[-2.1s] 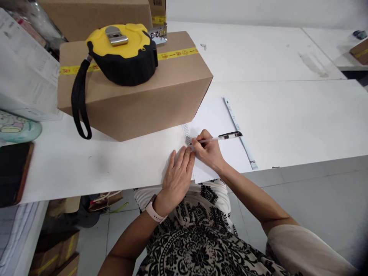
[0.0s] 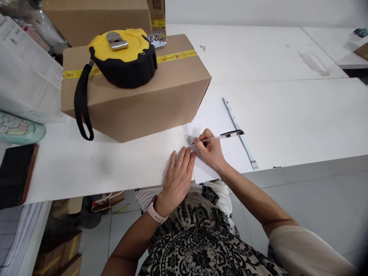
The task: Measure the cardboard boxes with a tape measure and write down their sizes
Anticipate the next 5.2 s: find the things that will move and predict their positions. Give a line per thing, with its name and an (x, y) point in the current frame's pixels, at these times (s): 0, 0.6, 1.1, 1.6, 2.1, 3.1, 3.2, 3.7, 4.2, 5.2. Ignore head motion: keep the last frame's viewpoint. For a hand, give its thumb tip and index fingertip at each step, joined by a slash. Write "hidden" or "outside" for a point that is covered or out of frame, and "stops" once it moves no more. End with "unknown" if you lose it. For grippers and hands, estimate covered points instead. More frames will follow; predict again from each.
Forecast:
yellow and black tape measure: (124, 57) (124, 57) (124, 57) (124, 57) (124, 57) (124, 57) (124, 57) (124, 57) (124, 57) (108, 45)
black and clear pen: (218, 137) (218, 137) (218, 137) (219, 136) (221, 136) (227, 148) (229, 161) stops
left hand: (191, 173)/(194, 153) (191, 172)/(193, 152) (191, 173)/(194, 153) (191, 173)/(193, 152) (191, 173)/(194, 152) (186, 173)/(194, 152) (187, 173)/(195, 153) (189, 167)/(185, 150) (103, 155)/(87, 147) (134, 65)/(83, 15)
right hand: (194, 140)/(202, 144) (194, 139)/(202, 143) (195, 139)/(202, 143) (196, 139)/(202, 143) (197, 139)/(203, 142) (217, 136)/(208, 128) (222, 137)/(212, 124) (220, 136)/(212, 124) (217, 135)/(211, 125) (219, 134)/(213, 127)

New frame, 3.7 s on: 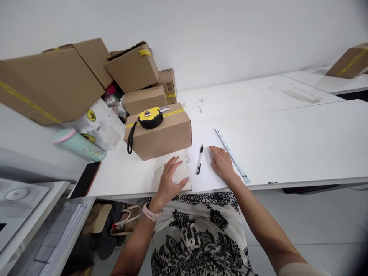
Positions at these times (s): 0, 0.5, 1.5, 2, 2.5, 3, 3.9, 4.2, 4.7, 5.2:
yellow and black tape measure: (151, 117) (151, 117) (146, 115) (159, 157) (146, 158) (130, 155) (133, 144) (128, 144) (124, 140) (108, 146)
cardboard box with yellow tape: (159, 133) (159, 133) (159, 133) (159, 133) (159, 133) (156, 128) (179, 145) (154, 147) stops
left hand: (185, 175)/(182, 162) (137, 157)/(131, 154) (154, 120)/(140, 108) (164, 167)/(156, 147) (150, 167)/(140, 146) (133, 159)/(119, 139) (132, 138)/(140, 137) (127, 137)/(135, 138) (124, 131)/(132, 137) (108, 138)/(115, 145)
right hand: (216, 157)/(209, 147) (213, 155)/(208, 148) (212, 153)/(209, 149) (191, 142)/(187, 139) (199, 136)/(200, 139) (193, 130)/(193, 135) (209, 117)/(211, 124) (204, 121)/(204, 125) (198, 124)/(199, 123) (185, 125)/(183, 126)

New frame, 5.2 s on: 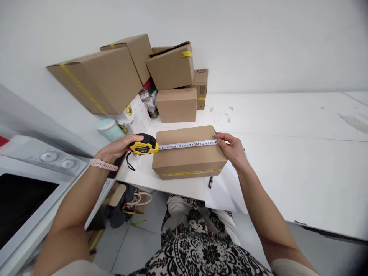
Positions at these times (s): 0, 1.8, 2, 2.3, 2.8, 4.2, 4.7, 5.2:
yellow and black tape measure: (144, 145) (130, 148) (129, 147) (133, 172) (212, 215) hidden (150, 178) (131, 159)
cardboard box with yellow tape: (189, 153) (189, 153) (189, 153) (189, 153) (189, 153) (189, 153) (173, 149) (169, 147)
left hand: (145, 138)/(148, 144) (130, 142)/(128, 148) (131, 142)/(130, 147) (132, 173)/(143, 160) (209, 208)/(224, 214) unknown
right hand: (216, 139)/(213, 138) (210, 139)/(208, 135) (211, 139)/(210, 138) (230, 121)/(226, 119) (196, 121)/(198, 124) (221, 121)/(217, 124) (211, 159)/(202, 161) (206, 167)/(203, 170)

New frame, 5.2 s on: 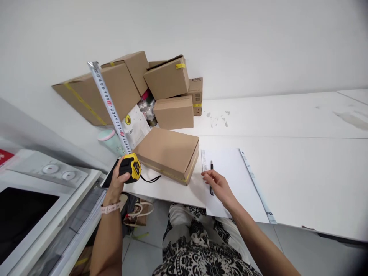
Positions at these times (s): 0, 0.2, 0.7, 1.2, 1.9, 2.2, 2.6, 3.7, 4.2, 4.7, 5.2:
yellow and black tape measure: (131, 168) (131, 163) (135, 170) (155, 201) (202, 212) (211, 217) (216, 216) (207, 195) (177, 131) (175, 134) (175, 134)
black and clear pen: (212, 176) (212, 176) (212, 176) (212, 176) (212, 176) (212, 176) (212, 176) hidden (217, 178) (228, 182) (237, 177)
cardboard box with yellow tape: (168, 154) (168, 154) (176, 157) (179, 147) stops
left hand: (130, 174)/(130, 157) (128, 163)/(131, 155) (128, 176)/(134, 158) (137, 195)/(151, 175) (195, 194)/(209, 199) (206, 199)/(220, 205) (210, 199)/(223, 205) (215, 219)/(203, 164) (182, 142)/(181, 124) (211, 209)/(217, 186) (221, 214)/(226, 188)
right hand: (204, 173)/(202, 175) (198, 175)/(197, 174) (203, 170)/(208, 152) (205, 138)/(204, 127) (194, 123)/(189, 123) (194, 123)/(189, 122) (193, 124)/(189, 122) (227, 177)/(221, 169) (214, 171)/(219, 166) (229, 176)/(225, 168) (232, 173)/(235, 168)

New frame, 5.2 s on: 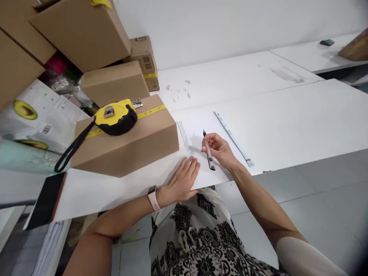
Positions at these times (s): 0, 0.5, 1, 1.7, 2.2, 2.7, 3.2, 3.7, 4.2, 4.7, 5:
black and clear pen: (208, 150) (211, 132) (210, 138) stops
right hand: (203, 148)/(204, 141) (190, 138)/(192, 143) (190, 144)/(197, 146) (190, 148)/(196, 149) stops

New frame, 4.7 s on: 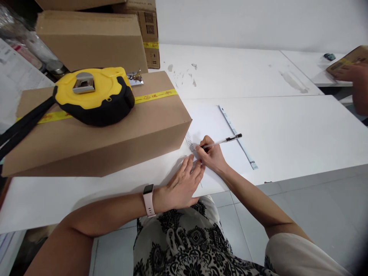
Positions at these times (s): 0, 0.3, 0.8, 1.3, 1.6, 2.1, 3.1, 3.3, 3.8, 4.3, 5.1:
yellow and black tape measure: (95, 95) (95, 95) (95, 95) (95, 95) (95, 95) (95, 95) (95, 95) (95, 95) (95, 95) (95, 95) outside
black and clear pen: (219, 143) (218, 142) (219, 142) (220, 142) (220, 141) (220, 142) (205, 144) (201, 147) stops
cardboard box with yellow tape: (102, 131) (102, 131) (102, 131) (102, 131) (102, 131) (102, 131) (102, 131) (102, 131) (102, 131) (102, 131) (125, 131)
right hand: (195, 147)/(203, 149) (196, 148)/(203, 150) (197, 147)/(203, 149) (197, 147)/(204, 149) (198, 147)/(204, 149) (198, 145)/(205, 148) (206, 134)/(198, 129) (207, 134)/(199, 130) (214, 132)/(207, 125) (174, 92)/(167, 80) (185, 109)/(172, 109)

